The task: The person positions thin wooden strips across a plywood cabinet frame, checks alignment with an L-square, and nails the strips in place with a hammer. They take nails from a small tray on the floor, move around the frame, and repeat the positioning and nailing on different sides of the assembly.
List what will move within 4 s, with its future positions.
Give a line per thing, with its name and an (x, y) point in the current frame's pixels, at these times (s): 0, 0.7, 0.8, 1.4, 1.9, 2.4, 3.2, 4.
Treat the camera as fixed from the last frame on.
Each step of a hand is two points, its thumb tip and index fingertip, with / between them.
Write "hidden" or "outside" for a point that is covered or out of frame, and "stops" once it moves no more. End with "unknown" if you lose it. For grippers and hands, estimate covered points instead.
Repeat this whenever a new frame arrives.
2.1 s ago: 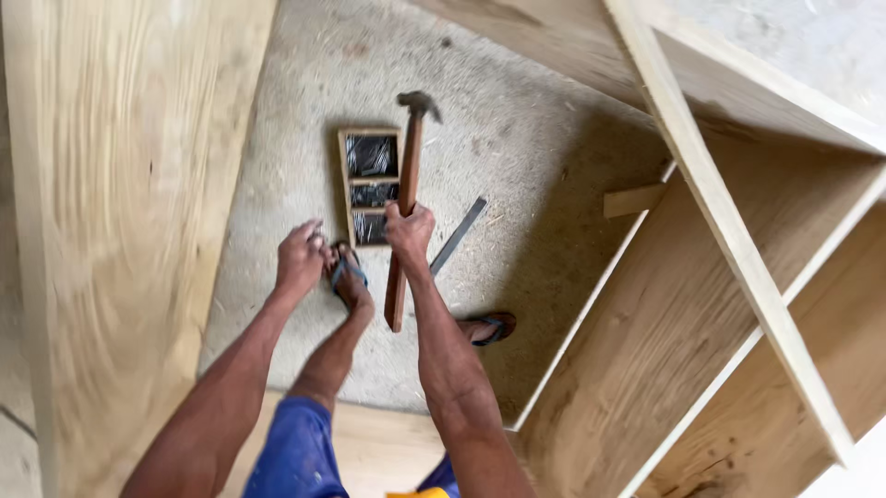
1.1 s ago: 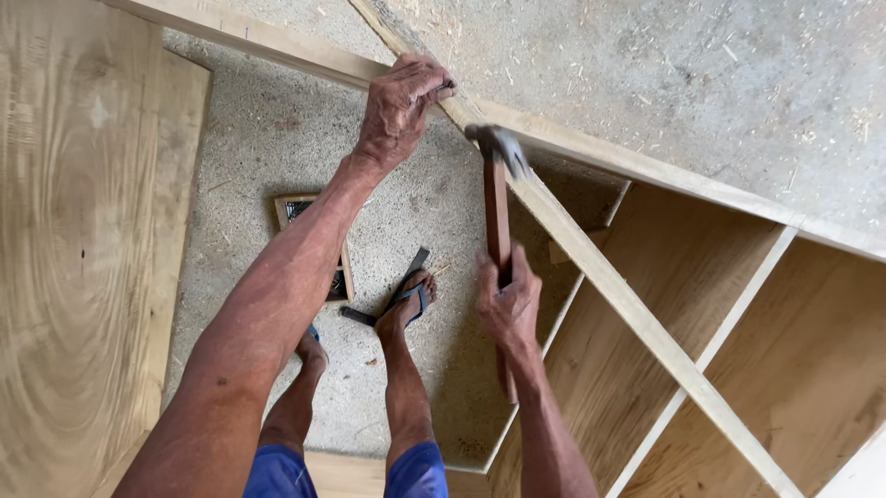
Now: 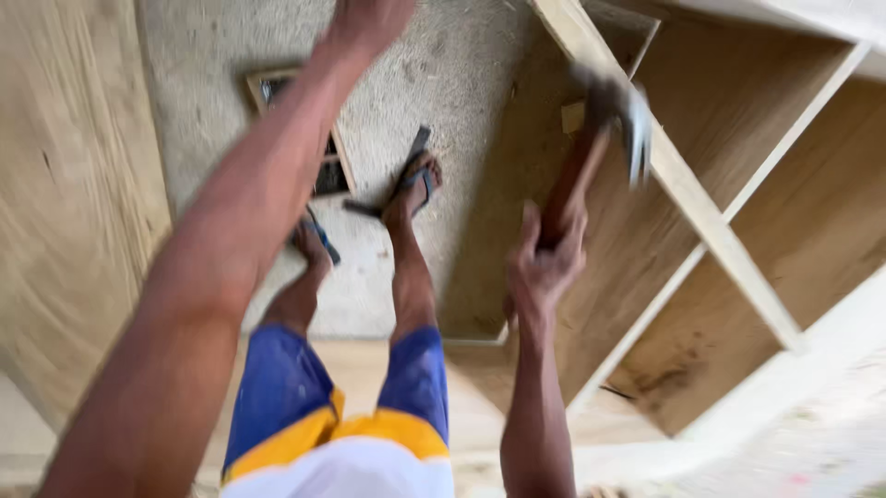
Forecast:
claw hammer with wooden handle: (574, 187) (429, 269) (433, 276) (453, 268) (495, 296) (634, 320) (621, 343) (639, 344)
black metal L-square: (401, 177) (401, 177) (401, 177) (405, 149) (384, 230) outside outside outside
right hand: (529, 207)/(561, 184) (423, 296)/(428, 292) (427, 295)/(429, 292) (444, 286)/(452, 292) (486, 295)/(485, 300) (633, 302)/(630, 308) (614, 321)/(607, 323) (628, 320)/(617, 325)

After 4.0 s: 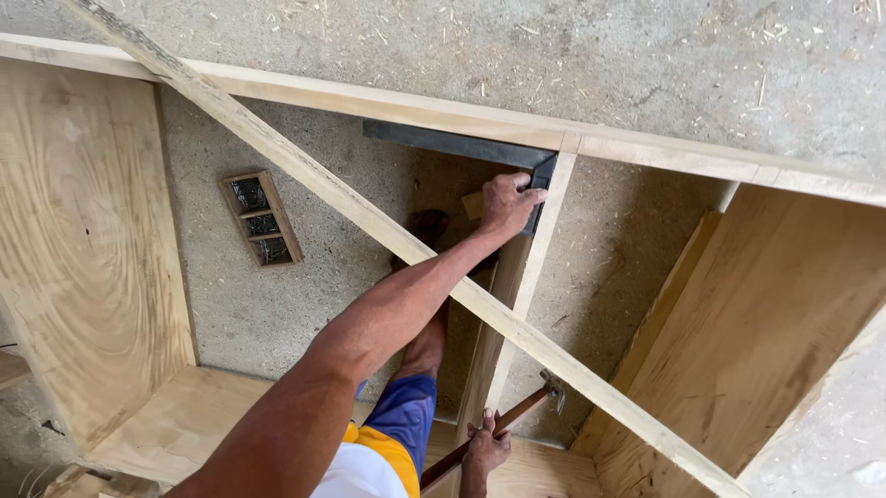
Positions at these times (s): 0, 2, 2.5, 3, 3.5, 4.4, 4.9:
claw hammer with wooden handle: (504, 423) (597, 234) (633, 302) (653, 308) (648, 307) (555, 313) (640, 234)
black metal L-square: (478, 148) (406, 134) (455, 174) (450, 162) (460, 158) (475, 149) (473, 152)
left hand: (555, 182)/(540, 174) (495, 199)/(486, 197) (513, 212)/(492, 221) (514, 200)/(485, 215) (522, 197)/(503, 207) (547, 189)/(517, 206) (549, 195)/(521, 208)
right hand: (491, 401)/(493, 406) (557, 273)/(560, 260) (626, 291)/(626, 280) (607, 293)/(596, 291) (616, 288)/(607, 290) (553, 291)/(546, 301) (630, 240)/(640, 212)

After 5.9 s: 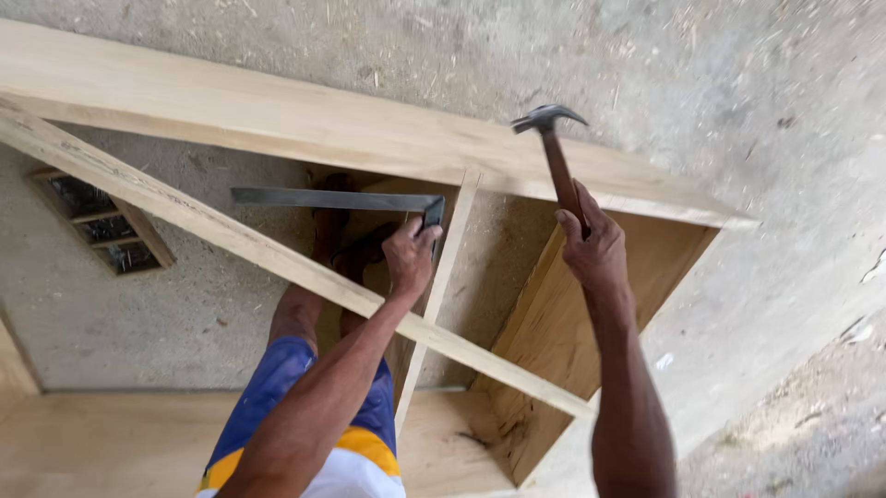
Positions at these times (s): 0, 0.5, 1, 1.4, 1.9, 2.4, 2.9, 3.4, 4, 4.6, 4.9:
claw hammer with wooden handle: (570, 208) (508, 276) (449, 319) (438, 349) (427, 336) (247, 302) (142, 180) (309, 335) (171, 194) (185, 236) (191, 252)
black metal L-square: (360, 201) (370, 184) (382, 179) (383, 172) (371, 183) outside outside outside outside outside outside
left hand: (441, 222)/(436, 235) (448, 215)/(430, 227) (452, 206)/(438, 220) (460, 198)/(438, 213) (444, 228)/(436, 229) outside outside outside outside outside outside
right hand: (554, 210)/(568, 177) (504, 263)/(516, 248) (446, 307)/(444, 304) (436, 335)/(432, 333) (421, 332)/(426, 329) (232, 300)/(246, 305) (142, 218)/(153, 226) (150, 233)/(178, 223) (163, 204)/(178, 217) (138, 241)/(126, 243) (76, 219)/(111, 229)

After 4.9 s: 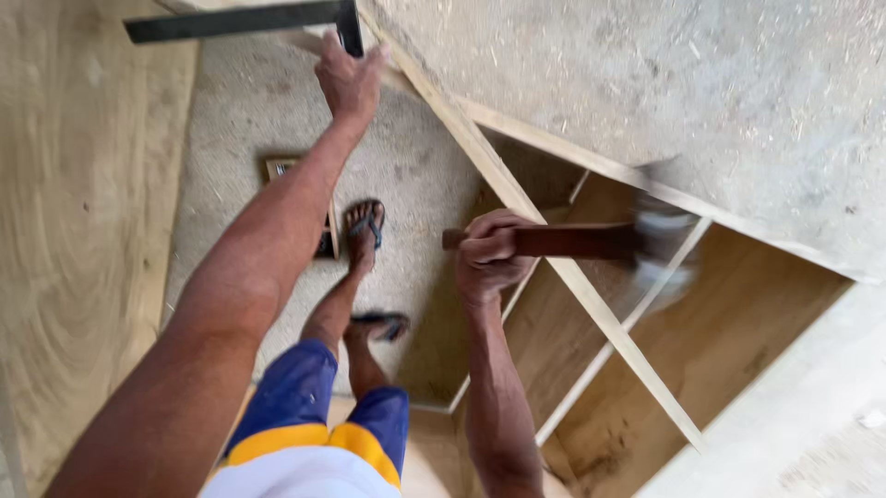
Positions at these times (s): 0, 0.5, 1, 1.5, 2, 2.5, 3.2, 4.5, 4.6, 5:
claw hammer with wooden handle: (581, 242) (461, 179) (416, 367) outside outside (342, 481) (342, 472) (342, 497) outside (365, 472)
black metal L-square: (263, 18) (298, 57) (388, 353) (395, 451) (415, 465) (428, 457) (423, 453) (419, 459) (417, 457) (364, 327)
left hand: (388, 40)/(337, 21) (391, 85)/(362, 80) (383, 406)/(387, 379) (389, 466)/(406, 472) (428, 484)/(430, 477) (443, 473)/(442, 469) (441, 468)/(438, 466) (438, 473)/(443, 465) (435, 469)/(443, 457) (386, 338)/(392, 327)
right hand: (490, 206)/(481, 218) (442, 206)/(455, 218) (400, 386)/(411, 374) (404, 494)/(397, 493) outside (355, 473)/(347, 472) (351, 466)/(344, 464) (353, 485)/(342, 485) (353, 487)/(345, 486) (351, 455)/(357, 451)

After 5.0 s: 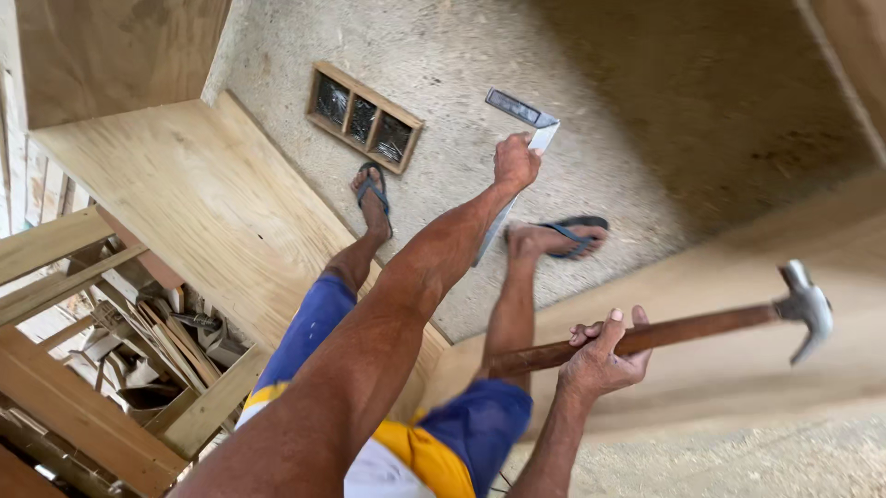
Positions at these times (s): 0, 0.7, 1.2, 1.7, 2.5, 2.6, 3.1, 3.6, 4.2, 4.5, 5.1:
claw hammer with wooden handle: (671, 333) (521, 236) (474, 246) (453, 249) (602, 322) (655, 350) (865, 422) outside outside outside outside
black metal L-square: (523, 163) (513, 139) stops
small bunch of steel nails: hidden hidden (336, 123) (386, 150) (572, 253) (626, 253) (864, 313) outside outside outside outside
left hand: (548, 145)/(546, 127) (360, 110)/(352, 111) (340, 118)/(338, 110) (387, 175)/(390, 164) (569, 262)/(579, 254) (618, 266)/(648, 248) outside outside outside outside outside
right hand: (614, 315)/(635, 309) (484, 249)/(496, 248) (454, 244)/(465, 243) (438, 242)/(448, 248) (592, 313)/(584, 307) (642, 336)/(631, 328) outside/(880, 387) outside outside outside outside

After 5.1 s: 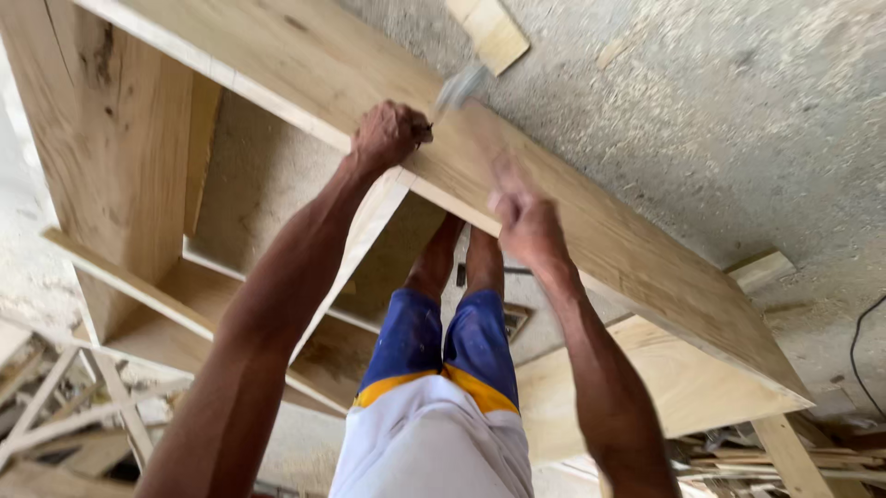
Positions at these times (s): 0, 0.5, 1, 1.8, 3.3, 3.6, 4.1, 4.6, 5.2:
claw hammer with wooden handle: (501, 173) (520, 164) (634, 147) (515, 212) (480, 201) (509, 201) (435, 250) (410, 204) outside
small bunch of steel nails: (422, 129) hidden hidden hidden hidden hidden (418, 257) (349, 238) hidden
left hand: (429, 126)/(425, 130) (378, 84)/(379, 62) (375, 83)/(362, 59) (365, 87)/(367, 71) (378, 88)/(379, 67) (396, 84)/(405, 63) (408, 270)/(417, 239) (354, 240)/(356, 228) outside
right hand: (508, 189)/(525, 142) (535, 178)/(533, 157) (626, 141)/(597, 147) (524, 207)/(532, 186) (514, 214)/(511, 192) (503, 236)/(510, 210) (408, 268)/(419, 262) (388, 227)/(397, 217) (139, 39)/(187, 58)

